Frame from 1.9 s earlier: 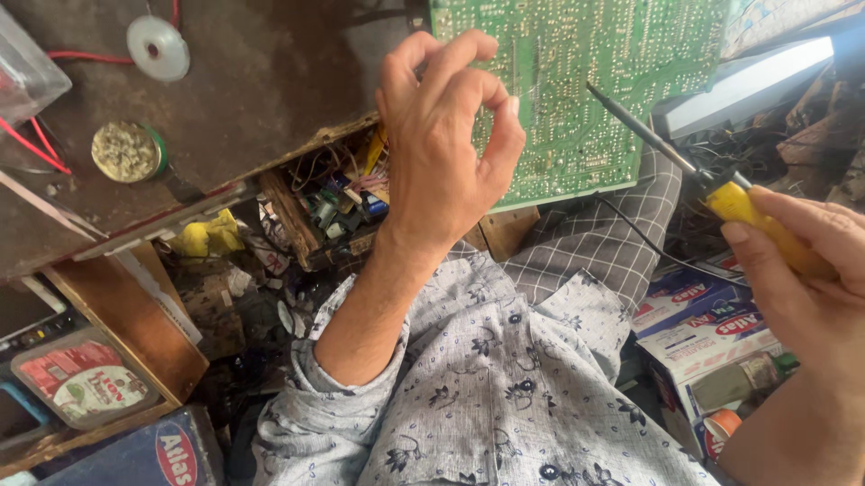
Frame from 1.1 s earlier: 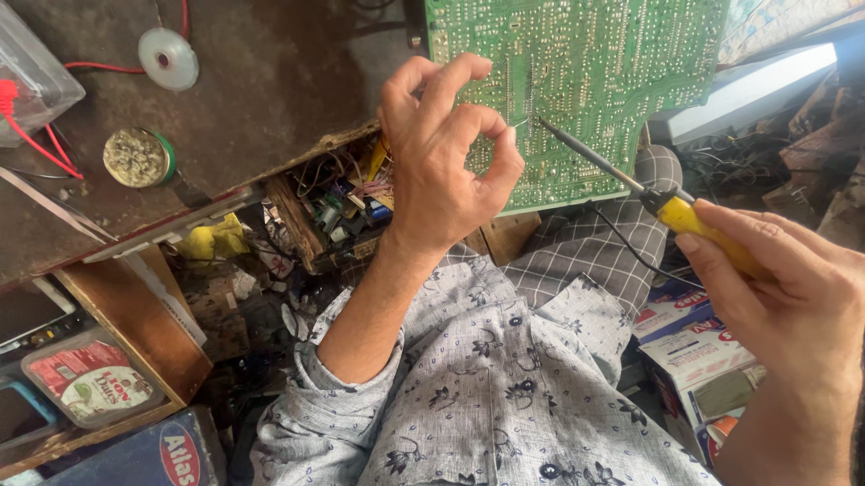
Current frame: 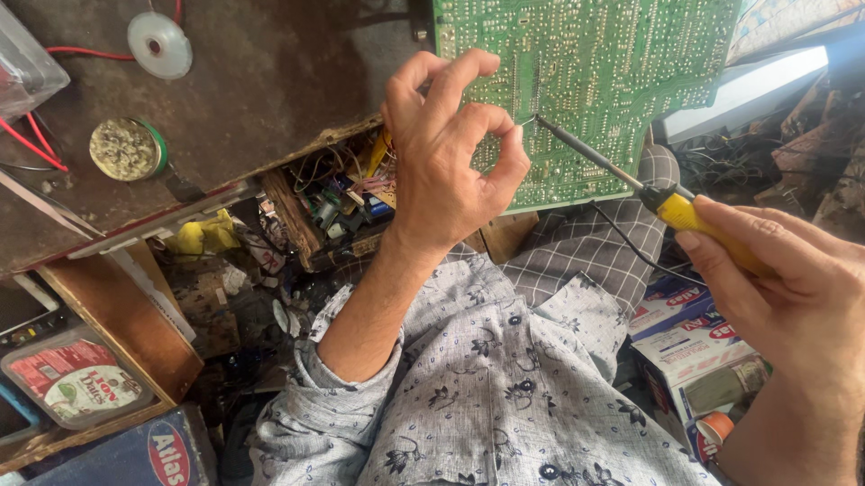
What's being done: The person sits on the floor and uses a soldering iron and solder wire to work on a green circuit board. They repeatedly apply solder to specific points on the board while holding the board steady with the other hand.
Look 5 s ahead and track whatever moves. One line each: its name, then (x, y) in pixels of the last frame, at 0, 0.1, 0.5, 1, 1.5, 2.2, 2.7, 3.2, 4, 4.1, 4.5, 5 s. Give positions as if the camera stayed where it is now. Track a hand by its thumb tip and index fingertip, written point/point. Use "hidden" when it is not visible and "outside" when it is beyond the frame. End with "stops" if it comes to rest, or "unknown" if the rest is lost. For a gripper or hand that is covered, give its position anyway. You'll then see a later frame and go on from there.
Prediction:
yellow-handled soldering iron: (660, 201) (659, 201) (660, 200) (698, 199) (665, 212) (661, 207) (661, 204) (662, 206) (672, 209) stops
right hand: (689, 225)/(702, 195) (689, 227)/(701, 196) (689, 226)/(702, 196) (717, 232)/(734, 200) (693, 240)/(709, 204) (691, 231)/(707, 199) (689, 230)/(703, 198) (692, 231)/(704, 198) (702, 241)/(716, 202) (698, 239)/(711, 201) (697, 239)/(710, 202) (707, 236)/(712, 199)

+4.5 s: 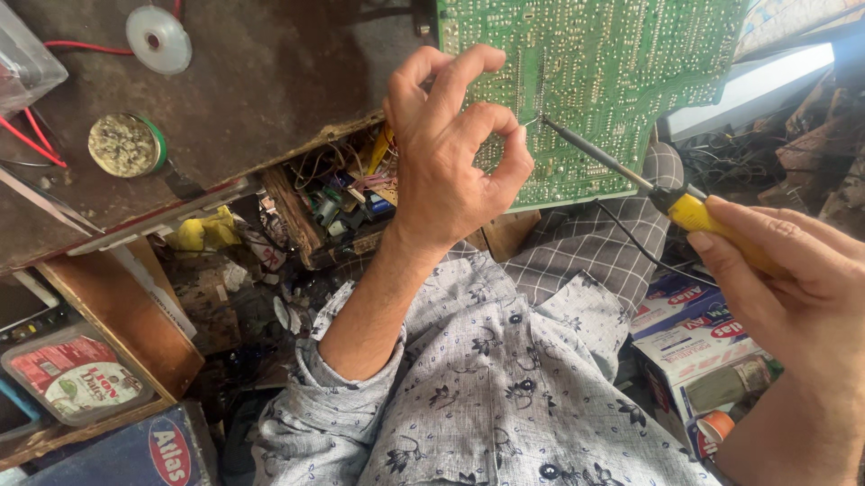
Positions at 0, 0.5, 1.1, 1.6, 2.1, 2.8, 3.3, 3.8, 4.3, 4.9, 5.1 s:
yellow-handled soldering iron: (672, 203) (673, 199) (677, 196) (681, 195) (743, 201) (653, 233) (646, 228) (645, 224) (646, 219) (672, 225) (665, 226)
right hand: (701, 233)/(714, 196) (710, 231)/(716, 193) (713, 226)/(718, 188) (717, 223)/(720, 188) (762, 241)/(779, 213) (674, 261)/(694, 229) (666, 255)/(687, 225) (667, 251)/(686, 220) (668, 245)/(684, 217) (689, 248)/(708, 219) (688, 253)/(707, 229)

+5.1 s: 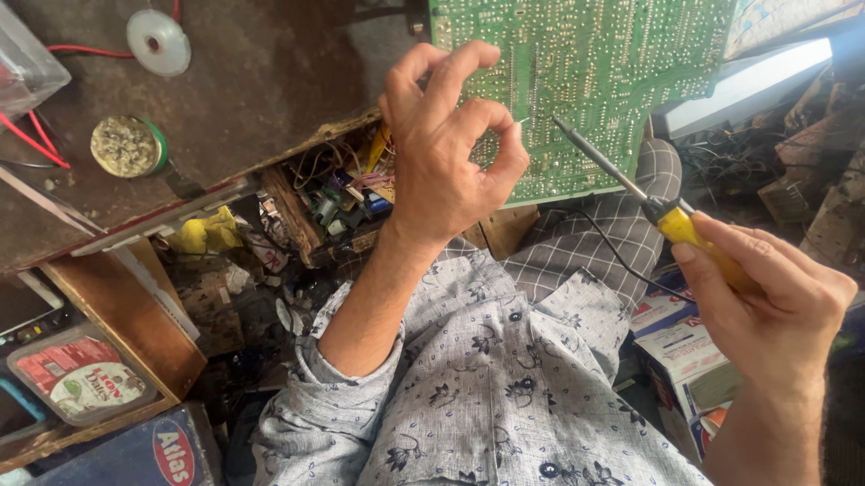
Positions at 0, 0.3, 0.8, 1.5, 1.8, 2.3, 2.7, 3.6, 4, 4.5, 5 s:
yellow-handled soldering iron: (664, 215) (655, 214) (638, 219) (668, 262) (596, 265) (247, 191) (274, 197) (634, 256) (628, 234) (617, 220) (624, 216)
short piece of solder wire: (523, 119) (525, 120) (524, 118) (520, 124) hidden hidden hidden hidden (466, 134) stops
left hand: (512, 128)/(502, 133) (511, 128)/(503, 134) (510, 127)/(501, 133) (510, 131)/(496, 138) (405, 156)/(398, 156) (187, 298)/(200, 293) (197, 297)/(205, 290) (453, 135)/(439, 136) stops
right hand: (687, 241)/(706, 217) (676, 242)/(695, 209) (659, 247)/(674, 219) (666, 300)/(699, 275) (600, 298)/(625, 270) (279, 215)/(275, 177) (318, 227)/(311, 185) (641, 281)/(667, 257) (639, 267)/(658, 236) (628, 253)/(652, 218) (641, 251)/(661, 218)

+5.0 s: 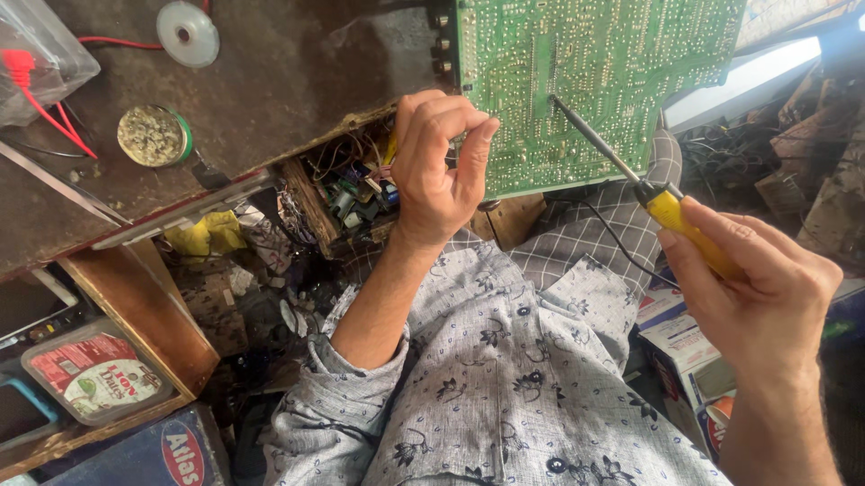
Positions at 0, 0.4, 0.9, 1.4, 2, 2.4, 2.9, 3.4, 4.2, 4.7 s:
yellow-handled soldering iron: (655, 200) (755, 176) (738, 107) (710, 110) (699, 112) (709, 116) (709, 115) (747, 118) (730, 117) (724, 115)
short piece of solder wire: (500, 117) (508, 117) (546, 102) (571, 83) stops
left hand: (495, 121)/(479, 119) (506, 117)/(492, 117) (539, 101)/(526, 94) (557, 94)/(550, 87) stops
right hand: (673, 234)/(694, 201) (757, 225)/(799, 197) (767, 150)/(797, 130) (750, 136)/(768, 115) (743, 144)/(758, 123) (750, 148)/(765, 121) (746, 135)/(766, 116) (786, 150)/(807, 123) (780, 134)/(791, 114) (771, 134)/(784, 116)

